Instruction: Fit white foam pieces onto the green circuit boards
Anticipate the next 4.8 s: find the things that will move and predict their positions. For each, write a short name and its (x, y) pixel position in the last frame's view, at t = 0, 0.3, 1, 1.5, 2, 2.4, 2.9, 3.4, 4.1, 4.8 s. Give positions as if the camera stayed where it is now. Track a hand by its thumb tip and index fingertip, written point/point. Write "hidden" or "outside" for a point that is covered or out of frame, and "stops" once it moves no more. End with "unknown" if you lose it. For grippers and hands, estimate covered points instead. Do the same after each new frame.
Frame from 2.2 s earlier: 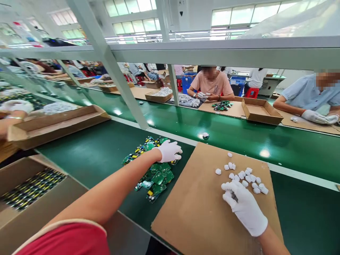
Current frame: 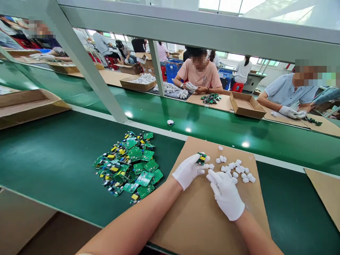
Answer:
green circuit board: (201, 159) (209, 167) (211, 174) (210, 169) (213, 170) (213, 171) stops
white foam piece: hidden hidden hidden (226, 172) (218, 175) (218, 175) (219, 174) (218, 175) (218, 178) hidden
left hand: (201, 154)/(205, 155) (209, 163)/(212, 160) (221, 180)/(218, 175) (215, 170)/(215, 169) (216, 170)/(218, 169) (219, 174)/(221, 173) (217, 172)/(219, 165) (222, 174)/(221, 178) (221, 176)/(224, 173) (223, 175)/(222, 176)
right hand: (212, 182)/(208, 171) (221, 178)/(216, 179) (234, 170)/(227, 170) (233, 174)/(228, 170) (222, 178)/(219, 173) (222, 178)/(220, 174) (221, 177)/(221, 167) (219, 180)/(216, 173) (216, 178)/(215, 167) (216, 178)/(211, 175)

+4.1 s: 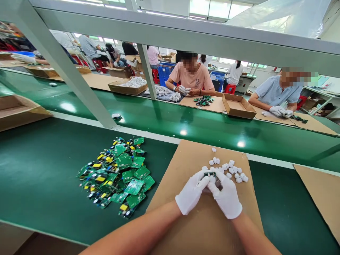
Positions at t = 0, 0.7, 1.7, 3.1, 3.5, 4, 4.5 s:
green circuit board: (210, 175) (208, 175) (210, 176) (194, 154) (200, 136) (191, 135) (191, 135)
white foam piece: (212, 180) hidden (210, 183) hidden hidden (191, 133) (191, 133)
left hand: (213, 178)/(216, 175) (214, 177)/(214, 178) (214, 178)/(216, 185) (201, 155)/(200, 155) (208, 135)/(204, 133) (203, 152)/(204, 144) (157, 172)/(163, 164)
right hand: (209, 181)/(208, 169) (209, 181)/(203, 178) (215, 178)/(207, 168) (215, 178)/(208, 170) (216, 180)/(213, 171) (227, 187)/(225, 177) (212, 193)/(212, 194)

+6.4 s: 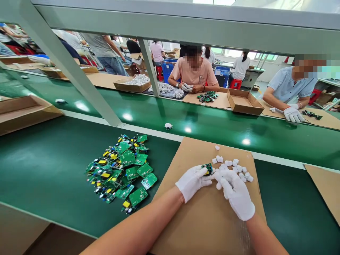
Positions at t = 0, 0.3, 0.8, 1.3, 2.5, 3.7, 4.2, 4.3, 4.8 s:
green circuit board: (208, 169) (209, 172) (210, 175) (209, 175) (214, 179) (215, 184) (216, 183) (218, 179) (217, 178)
white foam piece: (217, 176) (217, 176) (215, 177) (213, 178) hidden (219, 182) (219, 185) (218, 183) hidden
left hand: (210, 169)/(212, 169) (216, 177)/(218, 172) (218, 181)/(220, 179) (220, 181)/(215, 182) (216, 179)/(218, 185) (215, 182)/(221, 180) (215, 183)/(220, 186) (216, 179)/(221, 183) (219, 179)/(220, 185)
right hand: (220, 178)/(218, 173) (220, 179)/(217, 173) (218, 181)/(214, 175) (219, 182)/(211, 180) (210, 190)/(206, 183) (218, 178)/(212, 167) (219, 181)/(214, 168) (219, 178)/(212, 172) (217, 178)/(210, 170)

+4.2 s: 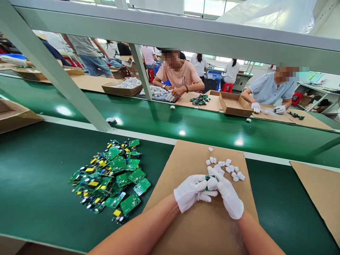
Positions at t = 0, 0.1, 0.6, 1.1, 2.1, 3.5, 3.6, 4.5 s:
green circuit board: (209, 183) (210, 179) (209, 177) (209, 175) (210, 175) (205, 162) (209, 156) (163, 128)
white foam piece: (212, 184) (210, 183) hidden hidden hidden hidden (208, 157) (163, 127)
left hand: (208, 183)/(213, 186) (209, 180)/(214, 183) (212, 179)/(213, 185) (209, 178)/(213, 183) (210, 178)/(211, 184) (203, 162)/(201, 157) (205, 153)/(203, 148) (170, 151)/(172, 144)
right hand: (212, 181)/(207, 169) (212, 179)/(205, 173) (210, 178)/(203, 171) (212, 177)/(204, 171) (210, 177)/(201, 171) (224, 180)/(222, 179) (224, 183)/(222, 180) (192, 213)/(190, 189)

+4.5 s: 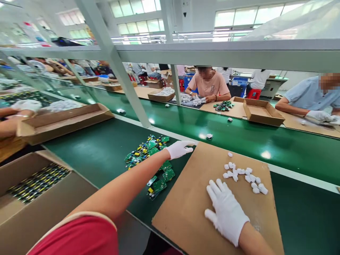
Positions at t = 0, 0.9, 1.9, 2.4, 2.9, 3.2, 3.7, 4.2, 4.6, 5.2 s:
green circuit board: hidden (206, 163) (222, 173) (222, 173) (222, 176) (225, 176) (227, 178) (227, 181) (230, 178) (226, 178)
white foam piece: hidden hidden (228, 178) (228, 179) (226, 181) (227, 182) (227, 184) (229, 185) (229, 184) hidden
left hand: (192, 150)/(194, 144) (204, 162)/(211, 164) (225, 178)/(228, 171) (227, 178)/(232, 172) (231, 182)/(232, 184) (230, 179)/(234, 182) (226, 186)/(234, 177) (226, 181)/(231, 186) (228, 181)/(235, 184) (228, 179)/(230, 183)
right hand: (206, 210)/(207, 188) (213, 201)/(212, 180) (231, 183)/(229, 178) (229, 183)/(227, 173) (228, 186)/(222, 185) (228, 185)/(225, 180) (225, 183)/(223, 175) (225, 186)/(225, 176) (232, 181)/(223, 177) (226, 181)/(221, 174)

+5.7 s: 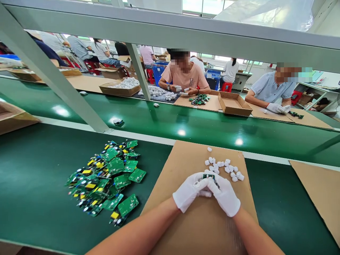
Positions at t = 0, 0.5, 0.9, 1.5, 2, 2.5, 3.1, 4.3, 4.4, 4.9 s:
green circuit board: (209, 178) (208, 176) (209, 180) (209, 183) (210, 178) (207, 179) (210, 175) hidden hidden (187, 136)
white foam piece: hidden hidden (212, 180) (212, 181) hidden hidden (211, 181) hidden hidden (187, 133)
left hand: (212, 180)/(216, 180) (215, 180)/(215, 182) (208, 178)/(213, 179) (209, 180)/(212, 179) (213, 185)/(218, 176) (213, 180)/(215, 180) (213, 180)/(219, 177) (202, 134)/(197, 130) (199, 135)/(195, 130) (175, 167)/(179, 157)
right hand: (208, 180)/(202, 173) (209, 178)/(200, 176) (215, 177)/(207, 171) (209, 178)/(204, 171) (211, 177)/(204, 175) (209, 177)/(202, 172) (212, 176)/(203, 175) (220, 175)/(214, 164) (220, 175)/(215, 168) (221, 180)/(218, 172)

